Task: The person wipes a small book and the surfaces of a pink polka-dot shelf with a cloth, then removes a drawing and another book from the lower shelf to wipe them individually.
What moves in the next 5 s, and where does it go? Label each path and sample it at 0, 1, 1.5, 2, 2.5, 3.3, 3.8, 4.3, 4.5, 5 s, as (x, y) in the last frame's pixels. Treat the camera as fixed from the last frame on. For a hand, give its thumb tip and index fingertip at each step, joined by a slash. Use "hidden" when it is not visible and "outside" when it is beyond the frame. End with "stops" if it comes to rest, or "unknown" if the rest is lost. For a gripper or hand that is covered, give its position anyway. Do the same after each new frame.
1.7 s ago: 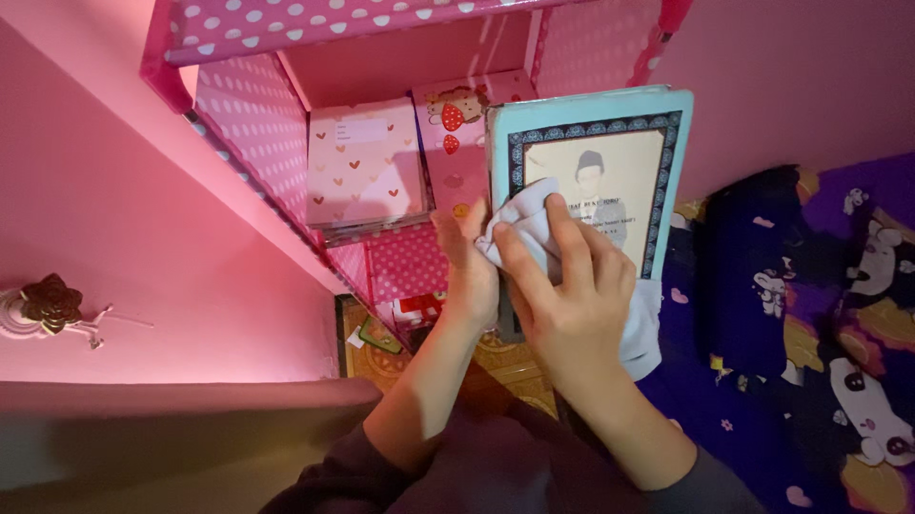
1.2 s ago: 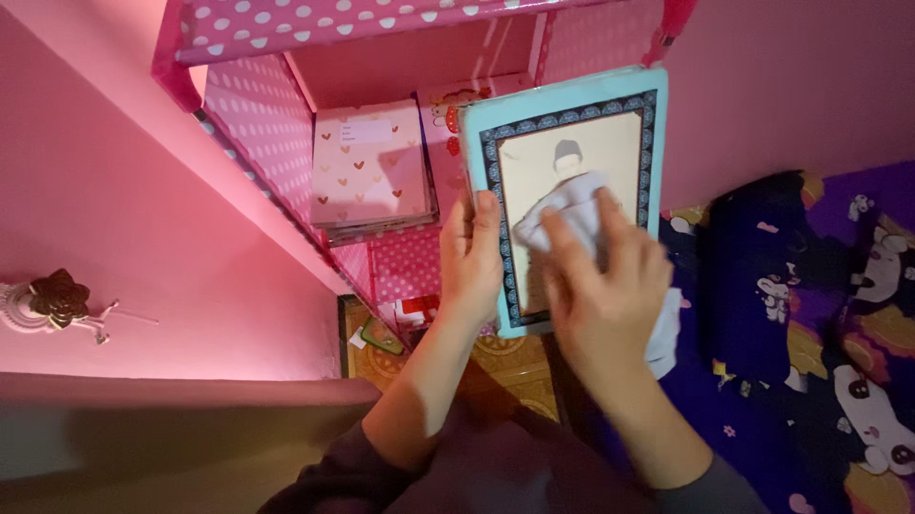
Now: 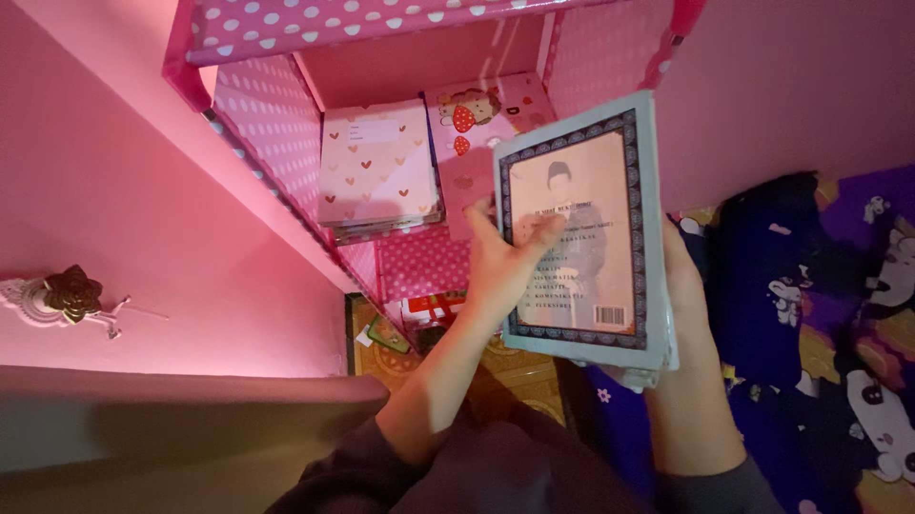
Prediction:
teal-bordered Iqro book: (583, 236) (568, 193) (601, 264) (597, 254) (572, 246) (586, 229) (577, 252) (606, 247) (615, 263) (577, 230)
light gray cloth: (629, 377) (562, 257) (710, 254) (629, 242) (613, 243) (555, 239) (615, 216) (564, 239) (602, 196) (555, 246)
left hand: (560, 224)/(500, 201) (520, 218)/(582, 211) (527, 235)/(554, 239) (538, 237)/(550, 236) (505, 219)/(533, 210) (486, 212)/(549, 201) (468, 210)/(539, 214) (478, 210)/(549, 201) (500, 237)/(549, 201) (437, 206)/(530, 176)
right hand: (655, 207)/(616, 194) (537, 292)/(559, 222) (710, 256)/(769, 183) (653, 212)/(728, 158) (637, 218)/(671, 194) (487, 294)/(541, 222) (548, 256)/(617, 170) (516, 281)/(527, 217) (550, 240)/(575, 163) (513, 292)/(522, 223)

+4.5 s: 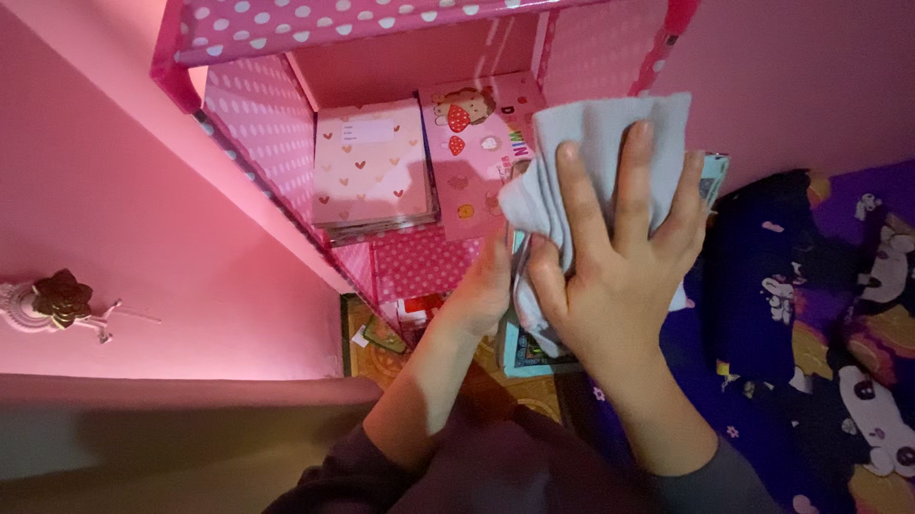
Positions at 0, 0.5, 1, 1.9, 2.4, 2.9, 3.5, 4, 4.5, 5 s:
teal-bordered Iqro book: (608, 260) (569, 227) (559, 226) (576, 186) (582, 210) (565, 196) (586, 243) (577, 220) (561, 220) (542, 206)
light gray cloth: (593, 193) (547, 244) (620, 186) (571, 214) (570, 182) (546, 231) (627, 200) (568, 232) (598, 215) (539, 242)
left hand: (492, 236)/(540, 199) (427, 205)/(521, 174) (487, 193)/(519, 170) (469, 141)/(552, 137) (513, 169)/(527, 144) (470, 180)/(537, 175) (509, 208)/(544, 203) (481, 198)/(544, 196) (462, 197)/(533, 177) (446, 194)/(507, 176)
right hand: (542, 238)/(566, 160) (506, 291)/(514, 221) (579, 226)/(610, 146) (533, 257)/(550, 191) (532, 215)/(551, 130) (504, 283)/(517, 219) (580, 236)/(616, 161) (530, 264)/(559, 195) (564, 254)/(599, 185) (506, 286)/(525, 225)

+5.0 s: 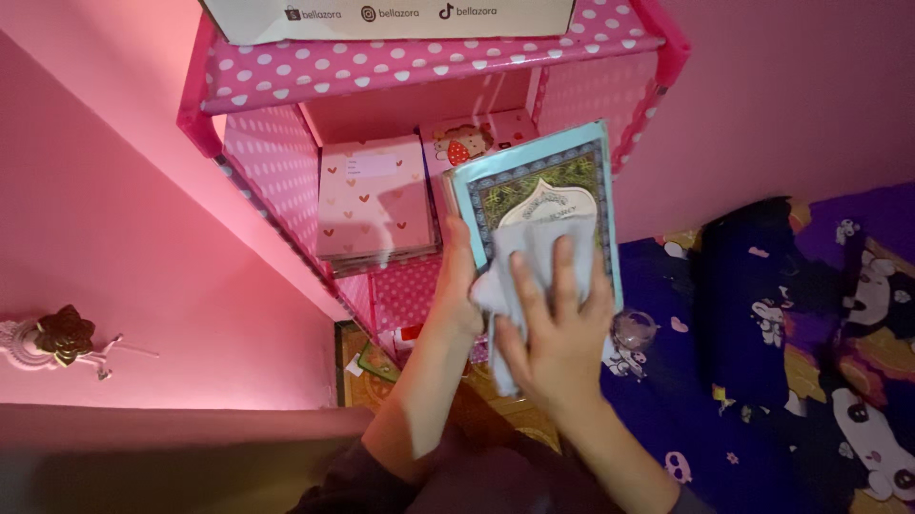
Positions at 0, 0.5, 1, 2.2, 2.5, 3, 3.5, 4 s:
teal-bordered Iqro book: (538, 236) (534, 235) (552, 247) (544, 257) (518, 246) (498, 250) (494, 188) (488, 183)
light gray cloth: (536, 271) (575, 263) (580, 270) (599, 246) (576, 287) (588, 327) (563, 251) (552, 224)
left hand: (447, 226)/(504, 208) (444, 214)/(515, 198) (460, 225)/(524, 209) (448, 231)/(518, 217) (427, 220)/(486, 204) (421, 211)/(470, 203) (474, 231)/(434, 213) (479, 242)/(441, 209)
right hand: (506, 314)/(523, 255) (545, 297)/(573, 239) (548, 299)/(587, 242) (574, 271)/(612, 205) (571, 277)/(606, 226) (558, 309)/(554, 313) (557, 231)/(544, 224) (557, 196)/(544, 195)

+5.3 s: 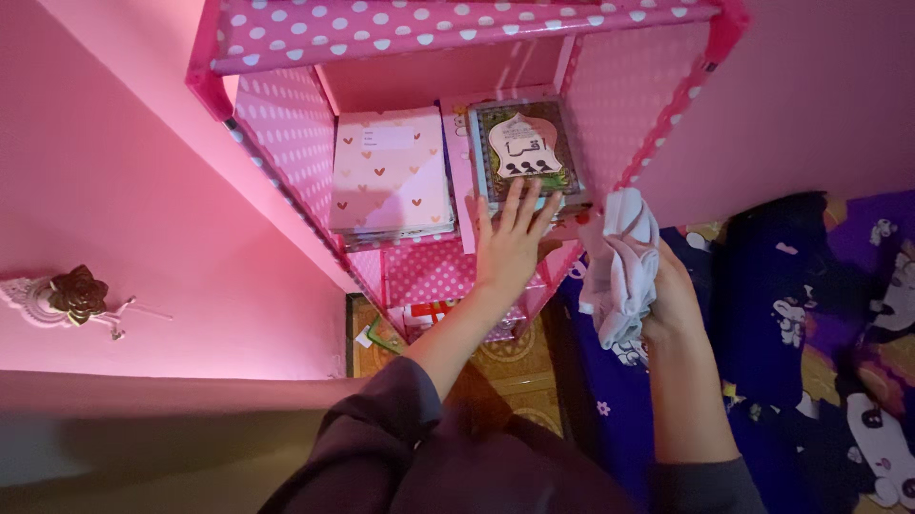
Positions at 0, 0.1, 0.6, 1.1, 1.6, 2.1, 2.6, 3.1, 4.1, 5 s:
teal-bordered Iqro book: (525, 154) (525, 153) (529, 153) (528, 202) stops
light gray cloth: (623, 268) (622, 270) (617, 276) (603, 317) (561, 370) (506, 298) (435, 285) (443, 283) (466, 289) (425, 265)
left hand: (558, 245)/(557, 193) (558, 245)/(557, 193) (559, 249)/(553, 199) (425, 281)/(418, 245) (394, 341)/(382, 316) (373, 315)/(340, 299) (372, 311)/(365, 306) (369, 314)/(360, 309) (367, 319)/(358, 307) (402, 309)/(388, 289)
right hand: (628, 239)/(623, 225) (629, 239)/(620, 228) (631, 249)/(622, 231) (609, 298)/(601, 281) (572, 343)/(558, 340) (515, 271)/(524, 252) (416, 285)/(432, 260) (433, 293)/(444, 266) (445, 302)/(461, 274) (407, 272)/(422, 251)

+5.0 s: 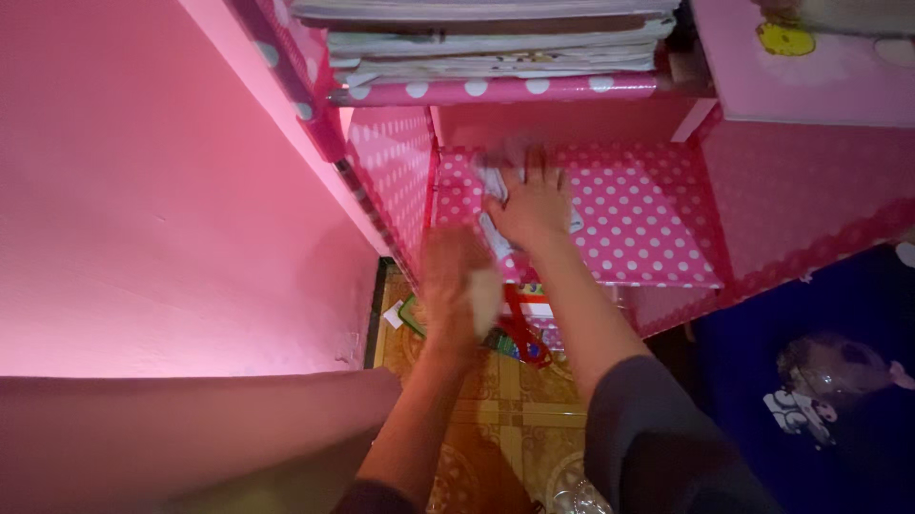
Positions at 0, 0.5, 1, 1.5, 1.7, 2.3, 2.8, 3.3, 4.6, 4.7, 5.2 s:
light gray cloth: (518, 193) (667, 213) (530, 215) (671, 206) (609, 186) (563, 256) outside hidden hidden hidden hidden
left hand: (484, 249)/(466, 204) (495, 240)/(477, 199) (487, 243)/(471, 196) (509, 240)/(474, 187) (511, 244)/(478, 190) (517, 272)/(484, 218) unknown
right hand: (489, 198)/(514, 171) (630, 219)/(658, 178) (497, 218)/(524, 179) (633, 193)/(673, 171) (570, 185)/(595, 166) (539, 289)/(539, 254) outside/(853, 236) unknown

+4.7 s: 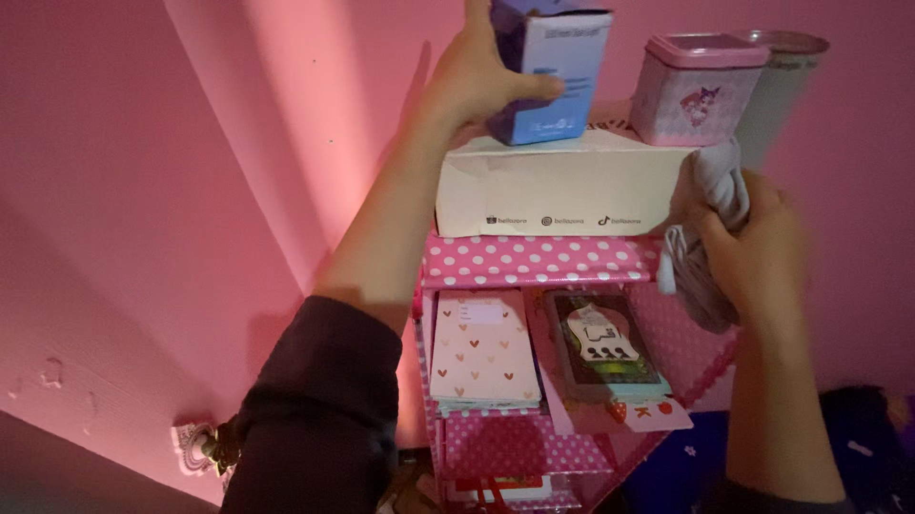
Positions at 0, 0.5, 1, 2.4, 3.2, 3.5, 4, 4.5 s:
light gray cloth: (703, 231) (707, 230) (686, 220) (692, 218) (688, 208) (670, 195) (633, 229) (673, 221)
blue LED light box: (549, 74) (538, 20) stops
pink cartoon tin: (698, 93) (698, 93) (698, 93) (665, 56) (592, 65) (595, 49) (621, 27) (612, 22)
white cardboard box: (565, 180) (565, 180) (557, 167) (577, 116) stops
tall gray cylindrical can: (775, 93) (775, 93) (775, 93) (775, 93) (775, 93) (775, 93) (775, 93) (729, 84)
left hand: (557, 93)/outside (493, 126)/outside (475, 190)/(421, 55) (709, 49)/outside (629, 66)/(600, 28) (670, 48)/(635, 3) (709, 41)/outside outside
right hand: (700, 211)/(735, 174) (690, 212)/(734, 173) (666, 212)/(717, 183) (680, 207)/(713, 175) (694, 208)/(711, 151) (670, 209)/(687, 148) (640, 244)/(633, 182) outside

